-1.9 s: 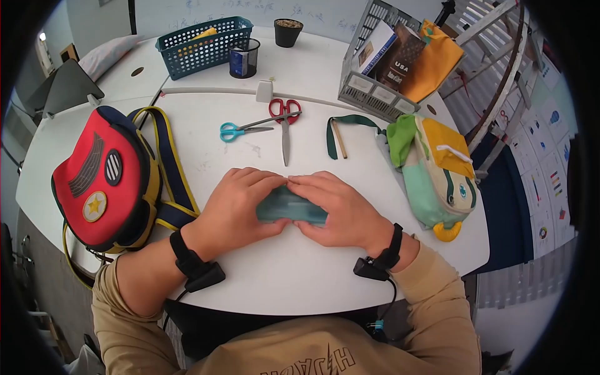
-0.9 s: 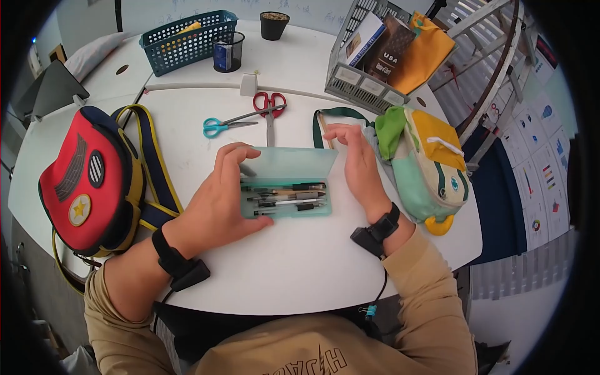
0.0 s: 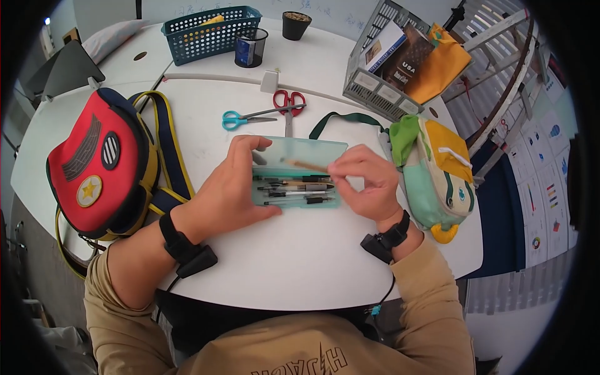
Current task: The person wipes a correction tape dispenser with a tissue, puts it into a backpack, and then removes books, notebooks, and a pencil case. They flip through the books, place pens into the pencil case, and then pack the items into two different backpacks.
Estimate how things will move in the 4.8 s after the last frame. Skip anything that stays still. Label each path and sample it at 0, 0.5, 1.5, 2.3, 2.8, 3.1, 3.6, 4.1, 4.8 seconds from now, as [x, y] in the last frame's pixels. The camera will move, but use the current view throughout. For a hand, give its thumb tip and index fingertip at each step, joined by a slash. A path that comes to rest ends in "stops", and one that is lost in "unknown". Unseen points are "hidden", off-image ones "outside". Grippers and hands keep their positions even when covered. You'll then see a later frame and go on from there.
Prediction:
teal translucent pencil case: [295, 187] [294, 184] [294, 187] [281, 155] [104, 160] hidden hidden hidden hidden
tan pen with black tip: [310, 166] [297, 195] hidden hidden hidden hidden hidden hidden hidden
red and navy car backpack: [103, 164] [103, 164] [103, 164] [103, 164] [101, 169] [88, 170] [110, 155] [101, 159] [103, 158]
left hand: [273, 210]/[265, 143] [273, 205]/[262, 149] [274, 203]/[271, 182] [149, 188]/[132, 144] [35, 152]/[34, 141] unknown
right hand: [339, 176]/[335, 172] [338, 164]/[338, 153] [318, 202]/[322, 199] [319, 192]/[323, 173] [120, 186]/[141, 152] [108, 148]/[116, 134] [116, 170]/[109, 152] [76, 262]/[105, 269] [100, 251]/[122, 255]

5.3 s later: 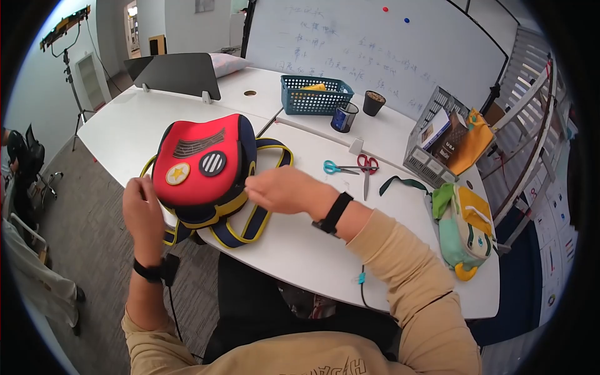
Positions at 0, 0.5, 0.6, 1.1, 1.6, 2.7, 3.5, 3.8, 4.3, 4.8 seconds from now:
red and navy car backpack: [203, 168] [203, 167] [203, 168] [190, 163] stops
red-handled scissors: [367, 172] [367, 172] [367, 172] [367, 172] [373, 173] [370, 159] [356, 169] [356, 166] [359, 168] [383, 99]
small turquoise scissors: [338, 169] [338, 169] [338, 169] [338, 169] [338, 169] [332, 156] [342, 167] [346, 172] [344, 168] [379, 89]
left hand: [158, 180]/[154, 188] [215, 213]/[212, 207] [207, 217]/[205, 212] [156, 202]/[157, 194] [331, 182]/[332, 158] [326, 153]/[321, 140] [346, 162]/[346, 158] [348, 163]/[348, 159] [350, 164]/[347, 158] [355, 200]/[351, 187]
right hand: [251, 192]/[261, 193] [250, 182]/[262, 183] [252, 171]/[264, 173] [335, 179]/[345, 175] [374, 187]/[380, 190] [379, 173]/[377, 173] [364, 178]/[365, 172] [364, 173]/[367, 161] [360, 178]/[361, 169] [375, 97]/[378, 93]

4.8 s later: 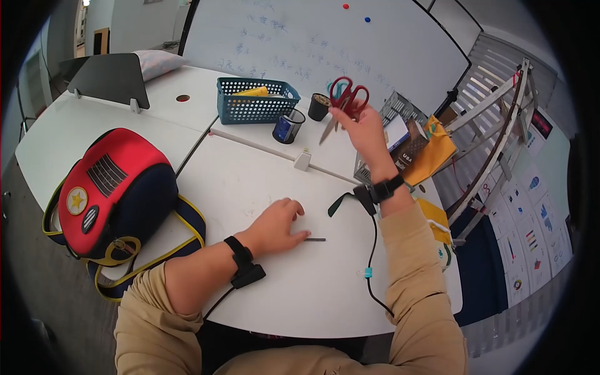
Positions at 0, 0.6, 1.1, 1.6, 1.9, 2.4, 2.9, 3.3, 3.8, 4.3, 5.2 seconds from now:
red-handled scissors: [339, 112] [301, 106] [301, 112] [289, 110] stops
small turquoise scissors: [337, 100] [300, 108] [294, 116] stops
gray pencil: [307, 239] [301, 234] [304, 232] [298, 174] [299, 170] [306, 113] hidden hidden hidden hidden hidden
left hand: [307, 232]/[301, 216] [301, 238]/[299, 234] [301, 235]/[299, 232] [291, 191]/[287, 185] [289, 191]/[289, 184] [288, 196]/[293, 193] [290, 195]/[295, 195] [293, 201]/[300, 203] [296, 209]/[302, 212] stops
right hand: [332, 111]/[335, 106] [297, 105]/[304, 101] [297, 113]/[306, 108] [317, 144]/[311, 142] [313, 147]/[309, 151] [317, 100]/[320, 100] [340, 132]/[336, 134] [355, 185]/[346, 189] [350, 187]/[339, 196] stops

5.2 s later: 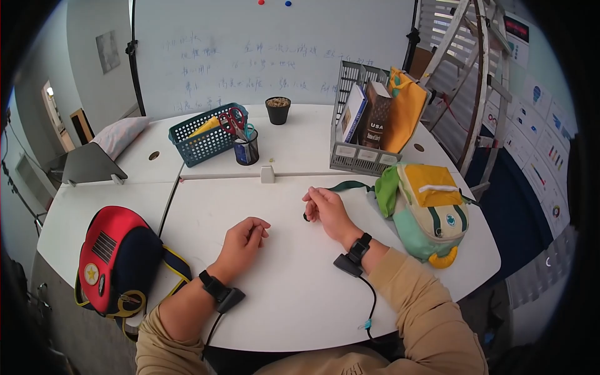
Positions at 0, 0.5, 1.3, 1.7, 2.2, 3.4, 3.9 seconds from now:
red-handled scissors: [239, 131] [239, 131] [239, 131] [239, 131] [239, 131] [255, 207] [260, 211]
small turquoise scissors: [247, 137] [247, 137] [247, 137] [247, 137] [247, 137] [265, 201] [278, 209]
gray pencil: hidden hidden hidden hidden hidden [247, 213] [260, 216]
black mesh pen cup: [247, 147] [247, 147] [247, 147] [247, 147] [247, 147] [270, 206] [298, 209]
blue pocket tissue pack: [242, 152] [242, 152] [242, 152] [242, 152] [242, 152] [274, 214] [299, 211]
left hand: [261, 229]/[268, 229] [261, 228]/[268, 230] [261, 231]/[268, 233] [260, 230]/[266, 232] [258, 232]/[265, 232] [225, 202]/[225, 203] [234, 214]/[224, 206]
right hand: [312, 189]/[306, 201] [311, 189]/[305, 202] [308, 190]/[304, 203] [309, 190]/[303, 202] [251, 160]/[271, 147] [275, 226]/[270, 192] [310, 222]/[290, 195]

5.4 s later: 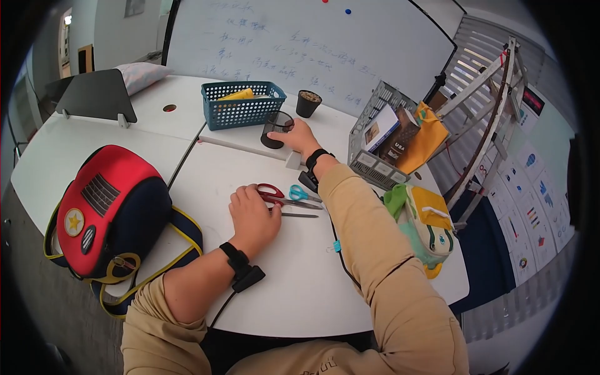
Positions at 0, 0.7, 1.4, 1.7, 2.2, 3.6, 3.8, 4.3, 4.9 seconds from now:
blue pocket tissue pack: hidden [343, 207] [317, 223] [316, 220] [319, 219] [311, 208] [311, 208] [300, 201] [308, 208]
left hand: [275, 207]/[254, 187] [277, 205]/[263, 182] [307, 216]/[312, 206] [295, 203]/[292, 196] [304, 217]/[310, 206] [296, 205]/[290, 204] [295, 205]/[289, 203] [284, 195]/[281, 194] [290, 202]/[288, 201]
right hand: [268, 137]/[286, 127] [341, 219]/[340, 199] [323, 224]/[313, 221] [325, 215]/[315, 218] [324, 220]/[315, 218] [325, 218]/[327, 214] [326, 217]/[325, 214] [328, 213]/[327, 208] [324, 219]/[324, 217]

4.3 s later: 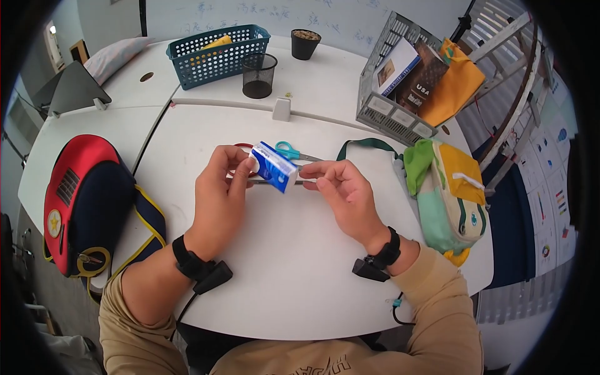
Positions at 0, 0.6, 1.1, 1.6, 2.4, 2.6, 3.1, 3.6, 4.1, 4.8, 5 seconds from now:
blue pocket tissue pack: [275, 167] [288, 176] [319, 150] [329, 150] [325, 153] [326, 152] [292, 180] [295, 177] [293, 180] [297, 177] [298, 175]
folded white tissue: hidden hidden [243, 143] [274, 166] [273, 185] [280, 179] hidden hidden hidden hidden hidden
left hand: [251, 161]/[249, 160] [260, 170]/[259, 169] [223, 146]/[221, 149] [251, 162]/[251, 165] [252, 165]/[255, 190] [260, 170]/[264, 182] [274, 182]/[271, 167] [271, 183]/[269, 166] [271, 185]/[267, 169] [276, 180]/[267, 176] [275, 178]/[268, 176]
right hand: [316, 184]/[316, 176] [312, 191]/[312, 188] [339, 169]/[336, 165] [356, 165]/[350, 157] [350, 165]/[345, 158] [350, 165]/[346, 160] [317, 190]/[315, 187] [318, 189]/[315, 187] [314, 193]/[311, 190] [324, 179]/[321, 177] [330, 174]/[325, 172]

